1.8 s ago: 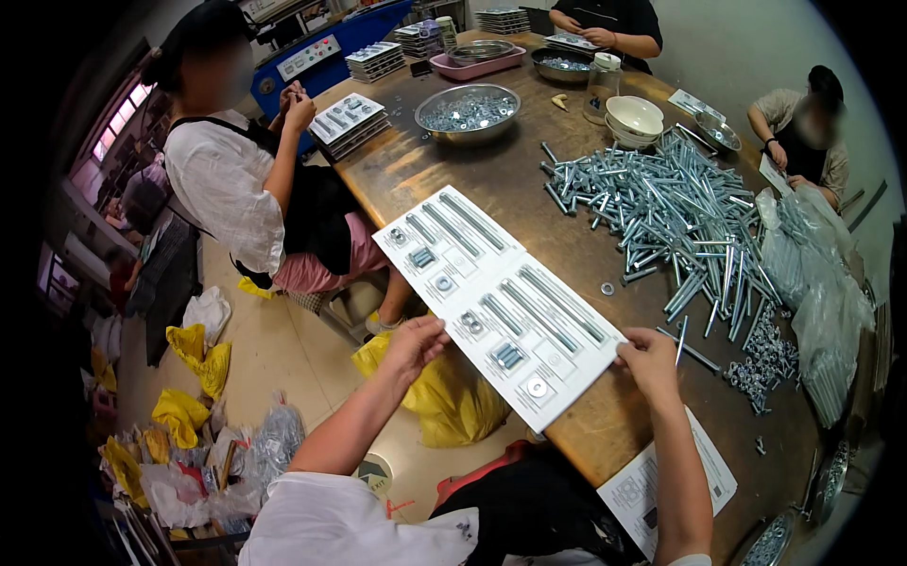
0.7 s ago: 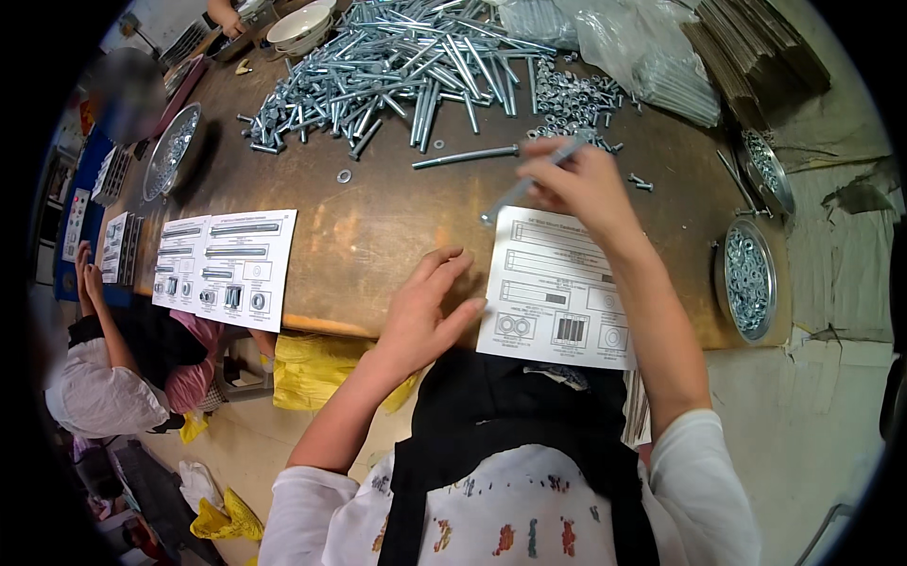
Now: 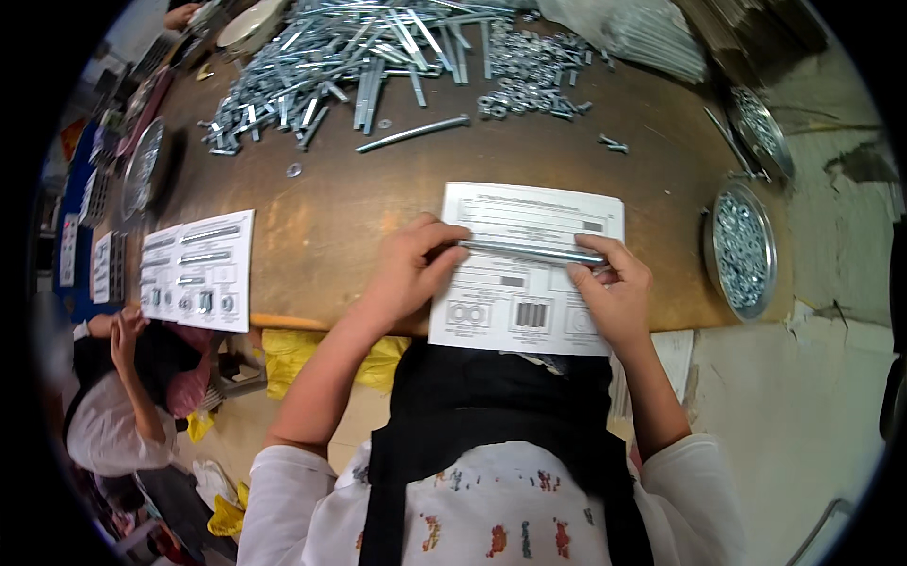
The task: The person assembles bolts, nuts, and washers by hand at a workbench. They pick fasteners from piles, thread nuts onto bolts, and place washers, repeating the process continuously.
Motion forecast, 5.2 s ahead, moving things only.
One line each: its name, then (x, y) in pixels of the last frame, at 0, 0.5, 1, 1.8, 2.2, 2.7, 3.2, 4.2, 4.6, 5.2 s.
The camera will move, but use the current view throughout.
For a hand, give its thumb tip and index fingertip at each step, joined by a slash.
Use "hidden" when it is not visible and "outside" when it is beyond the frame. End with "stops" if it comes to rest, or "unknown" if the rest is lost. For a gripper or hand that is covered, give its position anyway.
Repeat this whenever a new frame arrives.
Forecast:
short steel hex bolt: hidden hidden (343, 138) (486, 284) (504, 274) stops
long steel hex bolt: hidden hidden (726, 133) (726, 133) (725, 141) (622, 157) (549, 197) (542, 209) stops
small steel screw: hidden hidden hidden hidden hidden hidden hidden (604, 150) (565, 281) (550, 312)
small steel screw: hidden hidden hidden hidden hidden hidden hidden (590, 146) (548, 288) (540, 312)
left hand: (461, 254)/(466, 235) (457, 244)/(457, 226) (332, 168)/(331, 158) (436, 299)/(428, 253) (450, 292)/(440, 247) (429, 220)/(438, 213) (471, 216)/(472, 204) (595, 146)/(599, 136) (562, 301)/(554, 286) (569, 126)/(555, 117)
right hand: (570, 265)/(573, 241) (596, 264)/(596, 249) (620, 250)/(619, 229) (542, 277)/(542, 247) (732, 157)/(733, 152) (603, 159)/(604, 151) (591, 204)/(594, 183) (622, 152)/(622, 144) (591, 275)/(583, 262) (588, 119)/(578, 108)

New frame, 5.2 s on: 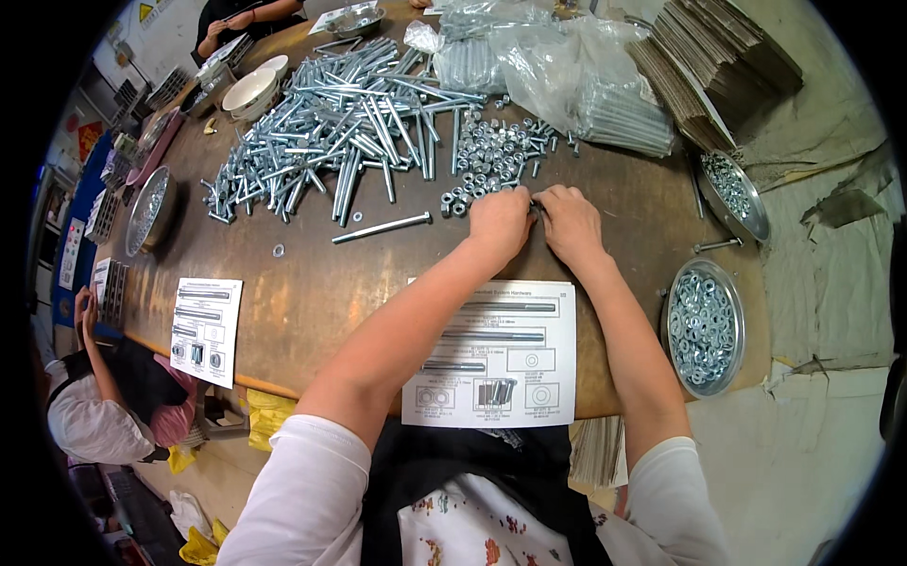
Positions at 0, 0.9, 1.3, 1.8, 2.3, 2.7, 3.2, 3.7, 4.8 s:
steel hex nut: hidden hidden hidden hidden (440, 217) (426, 393) stops
steel hex nut: hidden hidden hidden hidden (477, 207) (442, 396) stops
small stack of steel washers: hidden hidden hidden hidden hidden hidden hidden (692, 305) (546, 388)
left hand: (531, 214)/(518, 205) (498, 403)/(502, 365) (494, 405)/(506, 364) (452, 237)/(448, 211) (444, 230)/(440, 216) (430, 399)/(428, 380) (417, 402)/(409, 375) (427, 383)/(433, 379) (542, 377)/(563, 369)
right hand: (549, 206)/(541, 195) (520, 379)/(516, 370) (514, 380)/(513, 374) (523, 233)/(517, 221) (482, 214)/(488, 203) (454, 401)/(461, 390) (463, 397)/(467, 374) (694, 313)/(697, 303) (548, 405)/(553, 355)

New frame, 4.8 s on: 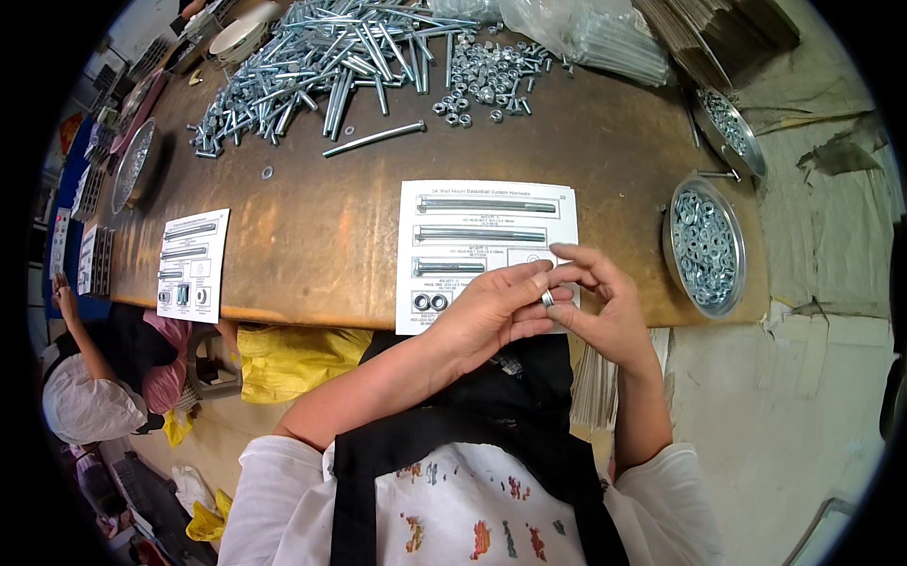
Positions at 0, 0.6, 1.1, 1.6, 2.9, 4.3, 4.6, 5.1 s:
white printed hardware card: (488, 255) (488, 255) (488, 255) (487, 256) (309, 262) (192, 260) stops
medium-long steel hex bolt: (480, 235) (480, 235) (480, 235) (480, 235) (302, 245) (187, 247) stops
short steel hex bolt: (449, 267) (449, 267) (449, 267) (449, 267) (264, 281) (173, 271) stops
long steel hex bolt: (486, 207) (486, 207) (486, 207) (486, 207) (307, 217) (191, 225) stops
small steel screw: (500, 301) (500, 301) (501, 302) (501, 301) (312, 299) hidden hidden hidden
small steel screw: (491, 300) (491, 300) (493, 302) (492, 301) (307, 299) hidden hidden hidden
steel hex nut: (421, 301) (421, 301) (421, 301) (421, 301) (243, 309) (163, 295) stops
steel hex nut: (439, 301) (439, 301) (439, 301) (439, 301) (256, 307) (171, 295) stops
small stack of steel washers: (547, 297) (545, 301) (545, 301) (545, 301) (349, 297) (205, 287) stops
medium-long steel hex bolt: (374, 139) (374, 139) (374, 139) (374, 139) (374, 139) (368, 143) (399, 109) (483, 229)
left hand: (544, 278)/(564, 275) (512, 384)/(524, 379) (480, 323)/(482, 300) (406, 314)/(396, 294) (258, 328)/(264, 324) (165, 336)/(171, 328) (303, 257)/(312, 247) (417, 248)/(415, 228)
right hand: (551, 311)/(554, 255) (566, 281)/(570, 256) (505, 321)/(500, 272) (584, 204)/(576, 188) (390, 183)/(385, 183) (360, 153)/(354, 144) (416, 135)/(415, 124) (480, 233)/(479, 223)

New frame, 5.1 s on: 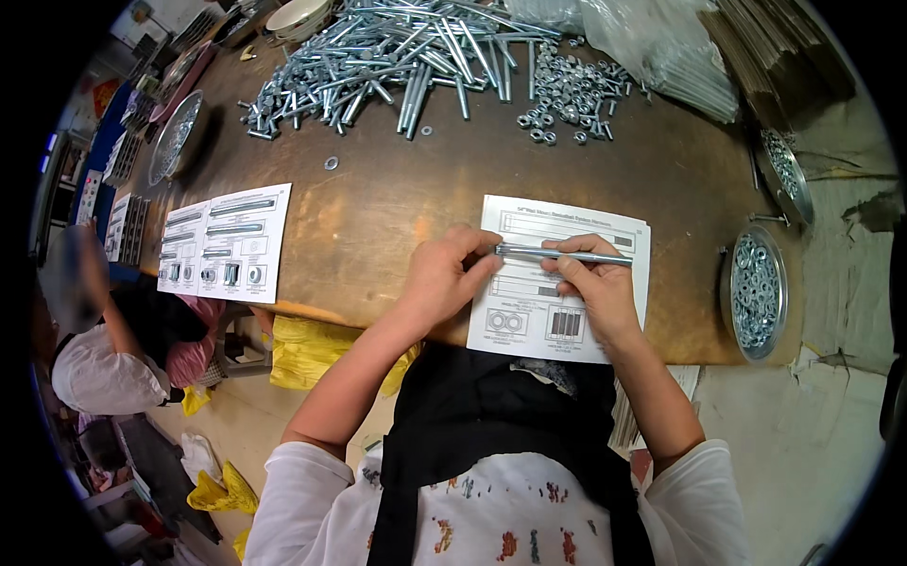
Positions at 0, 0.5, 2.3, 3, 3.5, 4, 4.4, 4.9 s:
long steel hex bolt: (768, 218) (768, 218) (768, 218) (760, 206) (562, 225) (567, 234) stops
left hand: (494, 264)/(493, 243) (494, 263)/(496, 246) (495, 299)/(496, 278) (434, 261)/(435, 258) (479, 235)/(482, 224) (498, 233)/(498, 216) (488, 233)/(490, 222) (534, 148)/(526, 130)
right hand: (562, 259)/(559, 248) (619, 279)/(621, 264) (524, 297)/(522, 282) (754, 211)/(752, 204) (552, 238)/(544, 225) (628, 257)/(631, 235) (625, 248)/(627, 239) (602, 123)/(608, 118)

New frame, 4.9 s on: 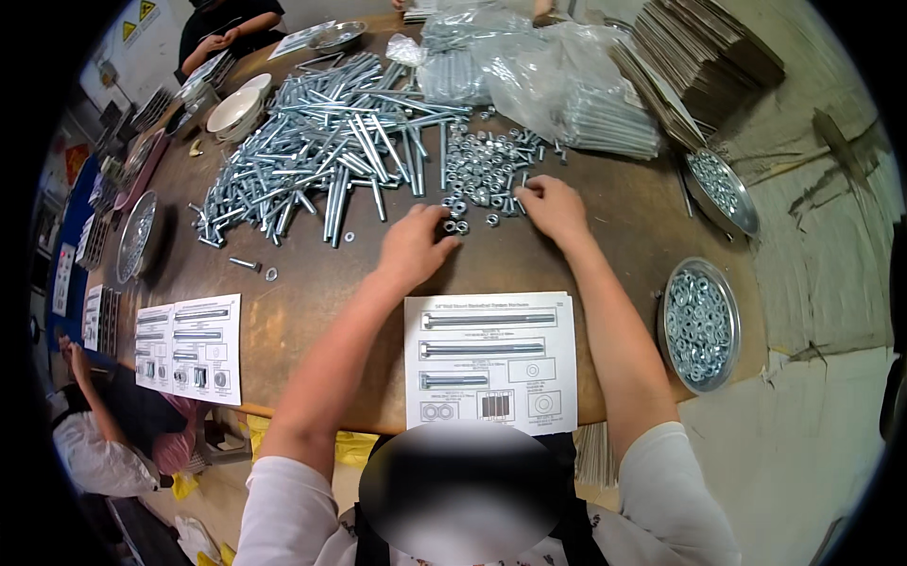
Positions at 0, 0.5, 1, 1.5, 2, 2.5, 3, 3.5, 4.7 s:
steel hex nut: hidden (455, 240) (462, 379) (435, 411) stops
steel hex nut: hidden hidden (469, 382) (449, 412) stops
small steel screw: hidden hidden (479, 238) (479, 238) (479, 238) (490, 280) (501, 399) stops
small steel screw: hidden hidden (490, 239) (490, 239) (490, 239) (521, 283) (511, 400) stops
small steel screw: hidden hidden (495, 242) (495, 242) (495, 242) (495, 242) (495, 242) (495, 239) (492, 408)
left hand: (453, 236)/(446, 219) (462, 252)/(458, 237) (461, 392)/(458, 375) (437, 407)/(436, 401) (425, 340)/(428, 327) (487, 287)/(487, 279) (485, 327)/(484, 312) (474, 235)/(469, 234) (490, 420)/(492, 394)
right hand: (520, 195)/(527, 187) (502, 228)/(499, 227) (477, 397)/(464, 373) (462, 417)/(460, 407) (523, 294)/(515, 276) (528, 275)/(527, 270) (527, 296)/(525, 280) (504, 239)/(506, 236) (520, 390)/(518, 383)

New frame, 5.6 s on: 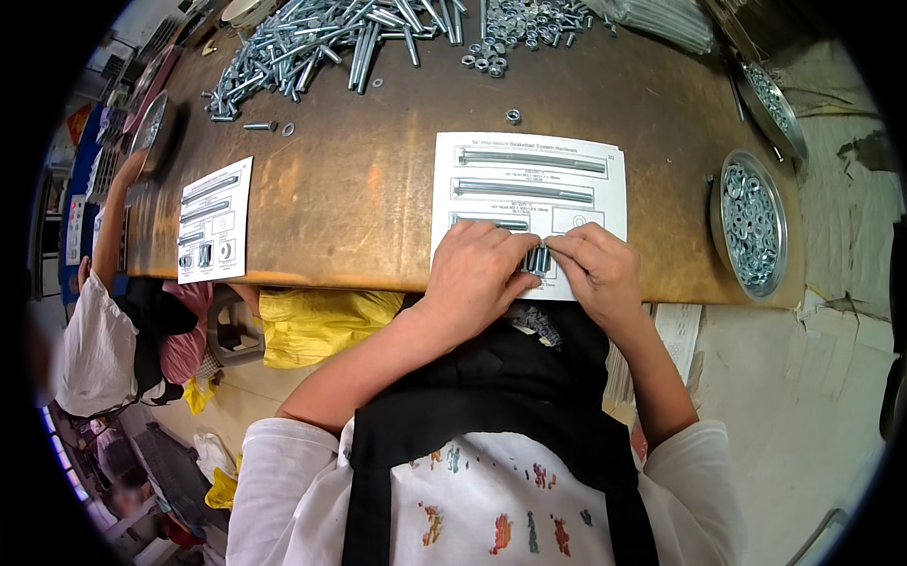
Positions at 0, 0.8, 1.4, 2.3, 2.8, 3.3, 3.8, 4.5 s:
small stack of steel washers: hidden hidden (739, 198) (627, 222) (588, 226) (594, 227) (605, 263) (606, 301)
left hand: (532, 278)/(534, 243) (530, 281)/(532, 246) (547, 280)/(561, 258) (616, 183)/(644, 189) (560, 184)/(607, 190) (567, 187)/(612, 199) (598, 233)/(617, 231) (592, 273)/(625, 273)
right hand: (556, 254)/(553, 241) (560, 259)/(551, 246) (739, 204)/(747, 198) (639, 228)/(637, 209) (604, 243)/(612, 194) (602, 243)/(608, 209) (618, 271)/(617, 208) (613, 312)/(605, 266)

